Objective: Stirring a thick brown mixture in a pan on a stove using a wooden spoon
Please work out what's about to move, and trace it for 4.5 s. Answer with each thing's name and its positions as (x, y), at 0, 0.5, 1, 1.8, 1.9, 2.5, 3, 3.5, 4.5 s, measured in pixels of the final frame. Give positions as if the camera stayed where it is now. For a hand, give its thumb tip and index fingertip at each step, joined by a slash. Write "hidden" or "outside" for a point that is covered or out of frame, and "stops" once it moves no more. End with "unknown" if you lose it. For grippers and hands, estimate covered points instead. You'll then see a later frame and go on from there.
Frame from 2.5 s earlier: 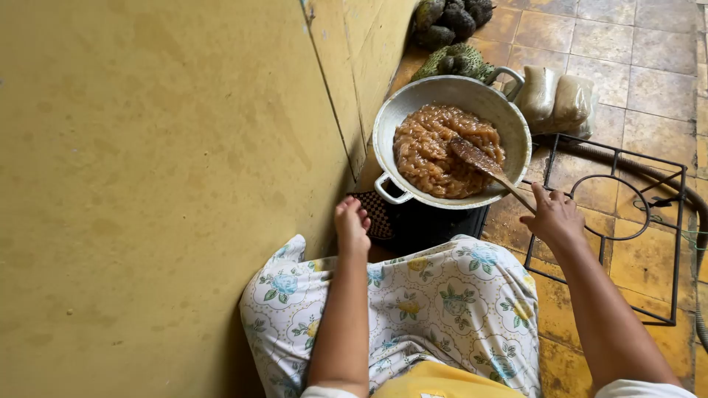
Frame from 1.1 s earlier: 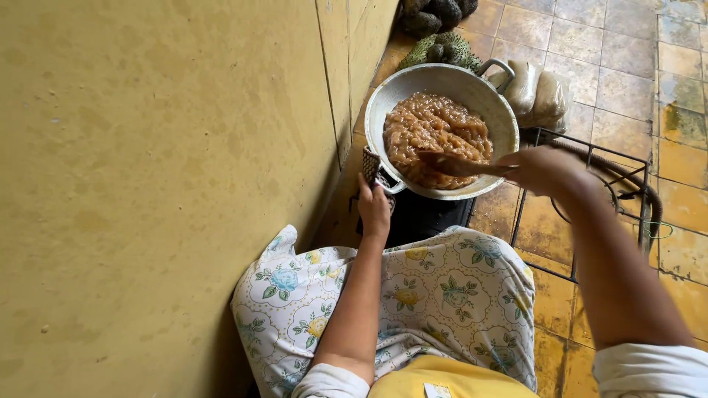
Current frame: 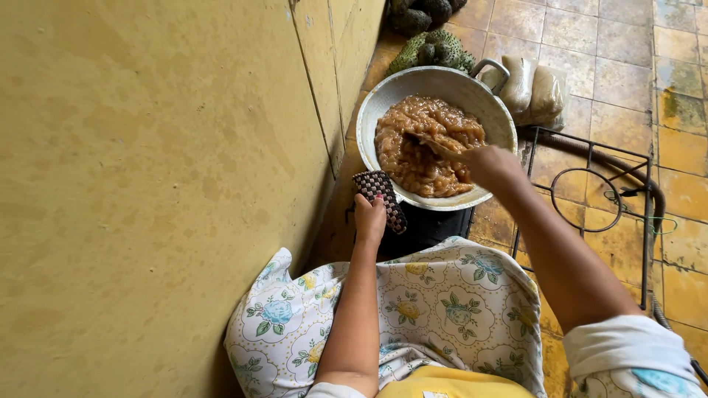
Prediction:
wooden spoon: (448, 153) (428, 164) (431, 148) (470, 142) (469, 142) (509, 147) (503, 166) (496, 177) (443, 166)
right hand: (463, 164)/(456, 159) (460, 176)/(437, 158) (462, 156)/(440, 152) (489, 163)/(488, 160) (497, 170)/(487, 163) (541, 173)/(534, 157) (541, 182)/(533, 173) (545, 187)/(533, 179) (475, 172)/(468, 172)

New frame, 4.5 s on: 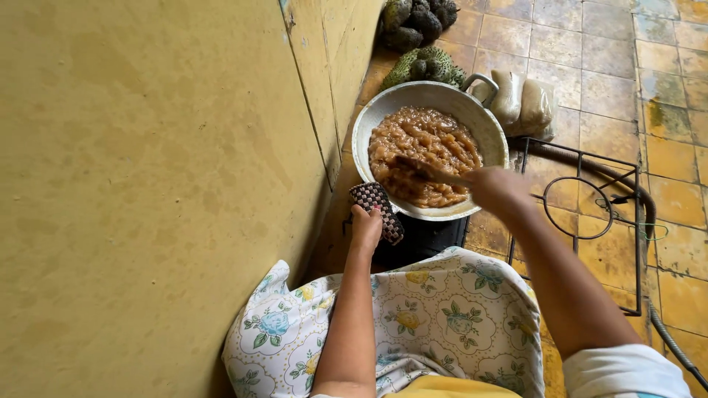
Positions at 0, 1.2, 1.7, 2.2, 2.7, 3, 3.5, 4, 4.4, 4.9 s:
wooden spoon: (440, 176) (446, 134) (471, 145) (537, 151) (459, 151) (473, 151) (503, 186) (432, 173) (458, 159) (463, 162)
right hand: (471, 181)/(465, 181) (471, 151)/(455, 138) (486, 161)/(478, 159) (560, 154)/(588, 170) (481, 158)/(482, 147) (506, 155)/(502, 142) (523, 209)/(534, 205) (434, 187)/(438, 190) (472, 161)/(467, 171) (471, 191)/(482, 186)

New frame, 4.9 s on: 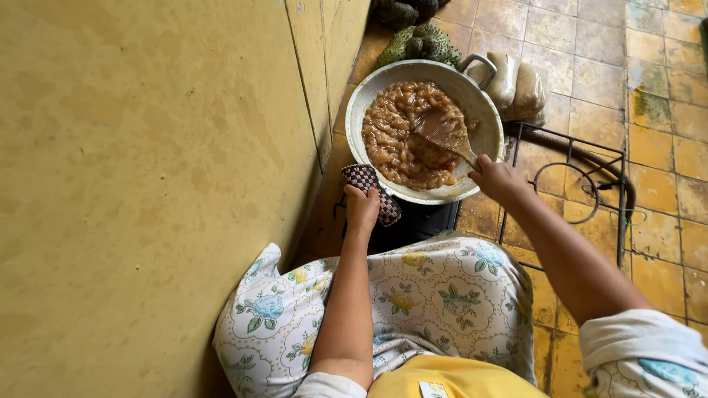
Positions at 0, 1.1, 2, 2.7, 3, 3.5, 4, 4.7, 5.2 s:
wooden spoon: (461, 148) (412, 156) (463, 126) (481, 180) (419, 170) (420, 127) (445, 139) (498, 133) (449, 119)
right hand: (467, 178)/(479, 173) (413, 167)/(421, 166) (469, 154)/(472, 147) (520, 183)/(517, 189) (437, 186)/(438, 180) (429, 133)/(418, 141) (461, 173)/(465, 172) (508, 149)/(514, 140) (477, 126)/(468, 110)

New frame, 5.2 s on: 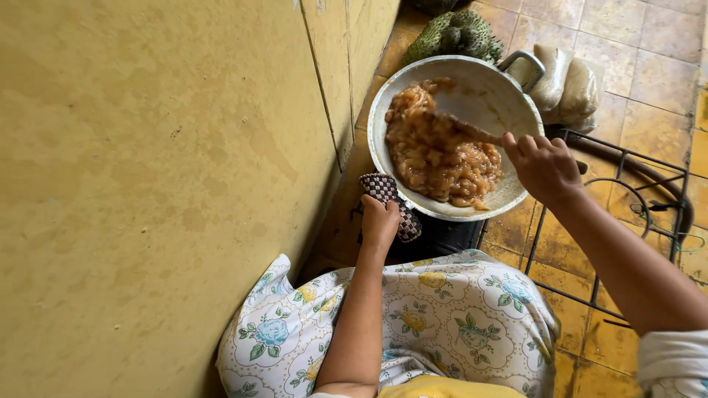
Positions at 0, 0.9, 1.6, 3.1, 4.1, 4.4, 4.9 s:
wooden spoon: (485, 136) (508, 157) (493, 162) (484, 152) (518, 139) (511, 137) (489, 188)
left hand: (388, 202)/(377, 204) (394, 203)/(379, 201) (397, 200)/(382, 197) (394, 197)/(379, 195) (396, 196)/(379, 192) (397, 192)/(383, 191) (394, 187)/(378, 190)
right hand: (516, 146)/(508, 128) (516, 174)/(517, 166) (532, 182)/(521, 167) (495, 158)/(486, 165) (544, 174)/(544, 144) (537, 175)/(538, 143) (562, 191)/(550, 177)

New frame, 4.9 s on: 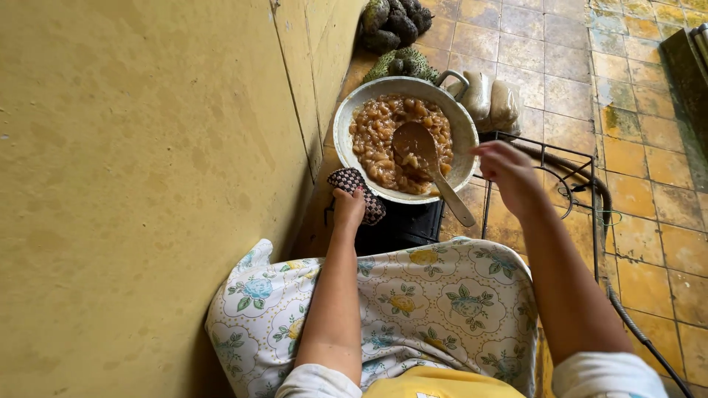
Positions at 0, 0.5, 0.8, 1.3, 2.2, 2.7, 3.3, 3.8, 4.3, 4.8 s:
right hand: (485, 158)/(475, 149) outside outside outside (513, 238)/(494, 219) (445, 223)/(461, 212) (495, 193)/(493, 177) (428, 292)/(409, 274) (433, 291)/(414, 273) (432, 292)/(414, 276)

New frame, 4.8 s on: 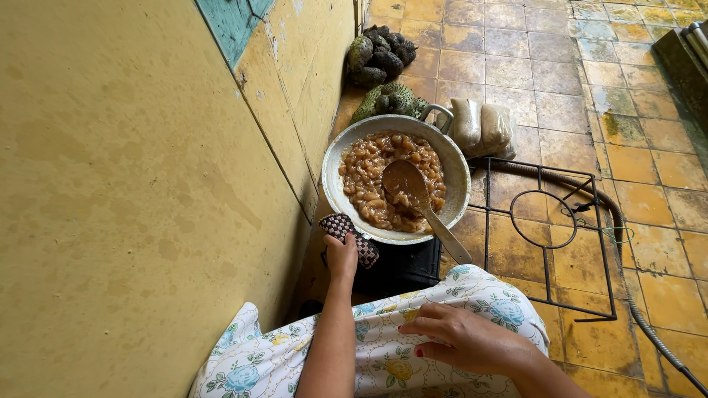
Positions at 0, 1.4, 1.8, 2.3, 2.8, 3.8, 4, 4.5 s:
wooden spoon: (426, 210) (422, 202) (427, 176) (466, 174) (462, 185) (447, 203) (461, 208) (393, 214)
right hand: (421, 348)/(402, 332) (459, 254)/(456, 220) (455, 194)/(458, 181) (504, 167)/(518, 152) (497, 171)/(507, 166) (488, 188)/(492, 191) (506, 197)/(508, 198) (412, 230)/(416, 226)

